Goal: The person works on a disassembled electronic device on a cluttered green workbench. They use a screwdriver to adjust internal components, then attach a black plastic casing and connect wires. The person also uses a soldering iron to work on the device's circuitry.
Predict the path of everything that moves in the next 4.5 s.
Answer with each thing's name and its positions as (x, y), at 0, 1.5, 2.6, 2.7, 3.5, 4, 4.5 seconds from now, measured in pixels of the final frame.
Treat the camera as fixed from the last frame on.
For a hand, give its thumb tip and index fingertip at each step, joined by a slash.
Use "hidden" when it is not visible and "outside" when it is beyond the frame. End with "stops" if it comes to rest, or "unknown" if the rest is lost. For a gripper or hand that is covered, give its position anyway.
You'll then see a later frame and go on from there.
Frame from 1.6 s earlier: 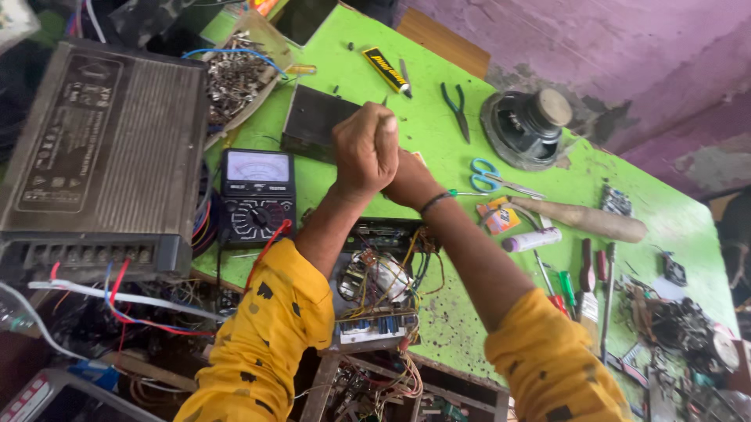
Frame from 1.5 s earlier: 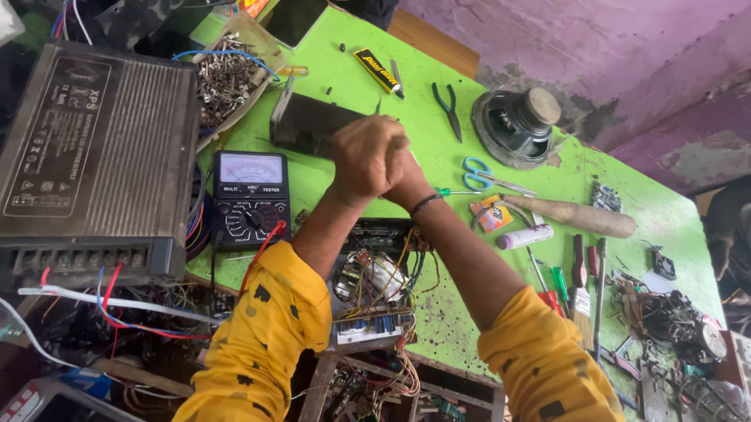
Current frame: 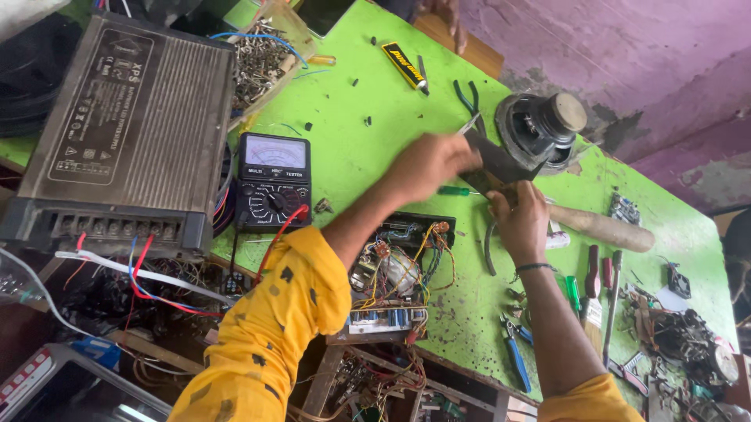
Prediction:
black metal casing cover: (495, 162) (446, 139) (478, 168) stops
red-handled screwdriver: (558, 309) (558, 309) (558, 309) (558, 309) (550, 295) (548, 408) (491, 404)
left hand: (464, 150)/(458, 155) (475, 239)/(475, 245) (472, 307)/(465, 304) (468, 356)/(463, 357) (374, 385)/(381, 375) (433, 323)/(437, 316) (435, 329)/(442, 324)
right hand: (490, 194)/(509, 193) (471, 144)/(474, 135) (473, 338)/(477, 337) (468, 361)/(474, 362) (560, 316)/(567, 312) outside/(573, 409) outside/(505, 411)

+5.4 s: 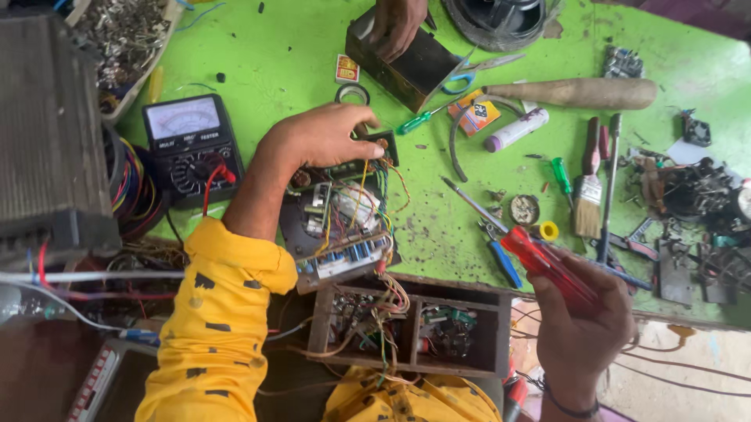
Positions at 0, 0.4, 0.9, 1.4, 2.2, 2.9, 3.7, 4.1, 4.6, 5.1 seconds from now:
red-handled screwdriver: (528, 252) (485, 227) (448, 202) (438, 193) (424, 182) (428, 166) (433, 172) (432, 165) (426, 173) (427, 164)
left hand: (378, 150)/(372, 121) (376, 157)/(371, 143) (370, 159)/(362, 152) (372, 160)/(362, 153) (372, 160)/(362, 154) (376, 159)/(371, 151) (376, 159)/(371, 153) (374, 158)/(369, 154) stops
right hand: (537, 277)/(569, 262) (494, 263)/(519, 249) (446, 238)/(468, 223) (437, 227)/(455, 211) (431, 221)/(433, 202) (453, 186)/(469, 177) (435, 194)/(473, 167) (433, 191)/(472, 165) (431, 204)/(467, 166) (431, 193)/(459, 167)

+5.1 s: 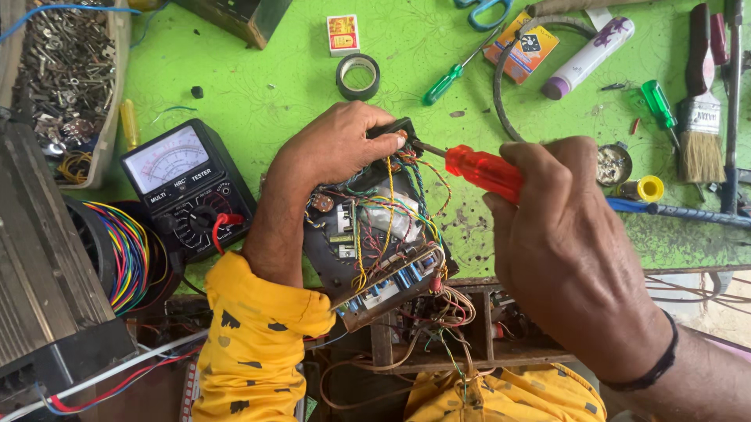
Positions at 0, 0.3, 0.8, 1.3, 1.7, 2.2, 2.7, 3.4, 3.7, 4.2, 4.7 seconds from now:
red-handled screwdriver: (481, 168) (485, 163) (625, 192) (598, 202) (588, 184) (541, 160) (558, 163) (554, 163) (556, 165) (544, 171) (497, 244)
black plastic front panel: (370, 142) (370, 142) (359, 164) (357, 163) (357, 163) (357, 163) (357, 163) (357, 163) (357, 163) (357, 163) (371, 151)
left hand: (401, 143)/(390, 140) (400, 143)/(391, 142) (400, 121)/(392, 107) (394, 78)/(393, 62) (414, 130)/(423, 85) (413, 124)/(424, 107) (391, 124)/(401, 98) (397, 125)/(406, 102) (397, 133)/(405, 110) (405, 131)/(413, 108) (411, 125)/(409, 87)
right hand: (488, 191)/(524, 152) (481, 191)/(531, 137) (639, 226)/(696, 198) (616, 225)/(651, 200) (620, 215)/(685, 195) (568, 193)/(630, 164) (587, 200)/(662, 169) (583, 197)/(664, 180) (588, 200)/(658, 182) (590, 209)/(618, 183) (510, 274)/(542, 254)

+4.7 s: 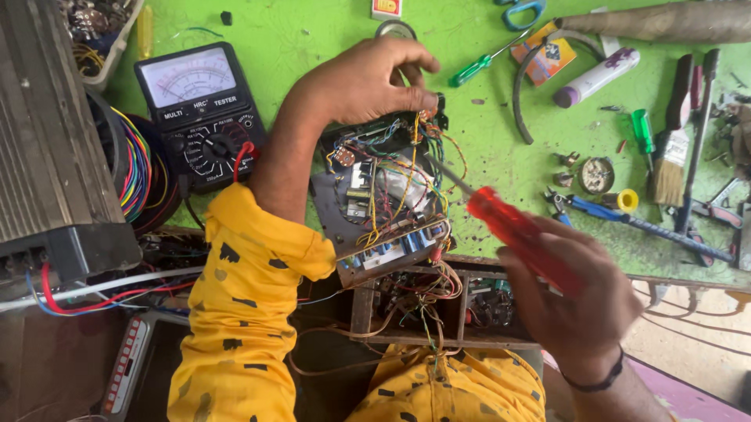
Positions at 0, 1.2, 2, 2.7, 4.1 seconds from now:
red-handled screwdriver: (502, 223) (461, 199) (465, 200) (467, 199) (456, 199)
black plastic front panel: (390, 121) (401, 125) stops
left hand: (436, 101)/(437, 67) (434, 117)/(438, 99) (435, 136)/(419, 113) (441, 133)/(417, 113) (434, 135)/(413, 112)
right hand: (508, 252)/(546, 234) (462, 226)/(483, 207) (476, 236)/(505, 202) (471, 238)/(493, 204) (456, 237)/(484, 204)

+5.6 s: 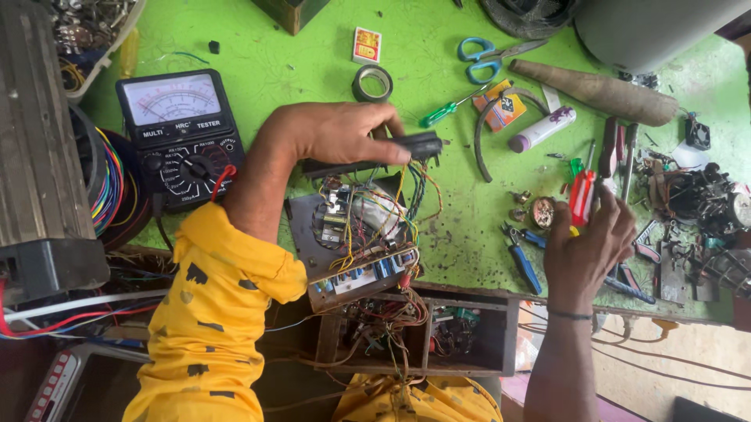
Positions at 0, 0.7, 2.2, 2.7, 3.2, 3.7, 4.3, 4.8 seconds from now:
black metal casing cover: (291, 13) (291, 13) (291, 13) (291, 13) (291, 13) (291, 13) outside outside
red-handled screwdriver: (582, 195) (563, 169) stops
open device chassis with circuit boards and wires: (352, 240) (362, 225) (357, 200) (357, 200) (359, 211) (373, 219) (397, 234) (397, 234)
black plastic front panel: (375, 155) (441, 168) (430, 199) (425, 197) (416, 195) (426, 204) (418, 213) (419, 210)
left hand: (405, 167)/(395, 134) (384, 174)/(383, 111) outside outside (346, 200)/(310, 143) (353, 200)/(325, 147) (296, 26)/outside outside
right hand: (557, 210)/(595, 190) (462, 223)/(493, 186) (477, 197)/(482, 186) (423, 205)/(433, 201) (419, 210)/(427, 195) (426, 219)/(436, 203) (436, 206)/(437, 196) (434, 203)/(435, 199)

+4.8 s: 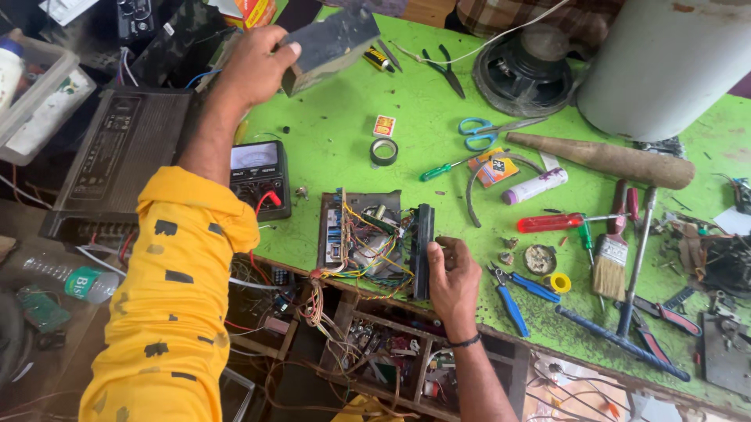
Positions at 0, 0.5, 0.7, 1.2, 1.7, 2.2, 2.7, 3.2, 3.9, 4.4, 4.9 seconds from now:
black metal casing cover: (331, 49) (334, 66) (336, 72) (317, 67) (352, 90) (424, 119) (425, 127) (425, 127) (425, 127) (425, 127) (415, 115)

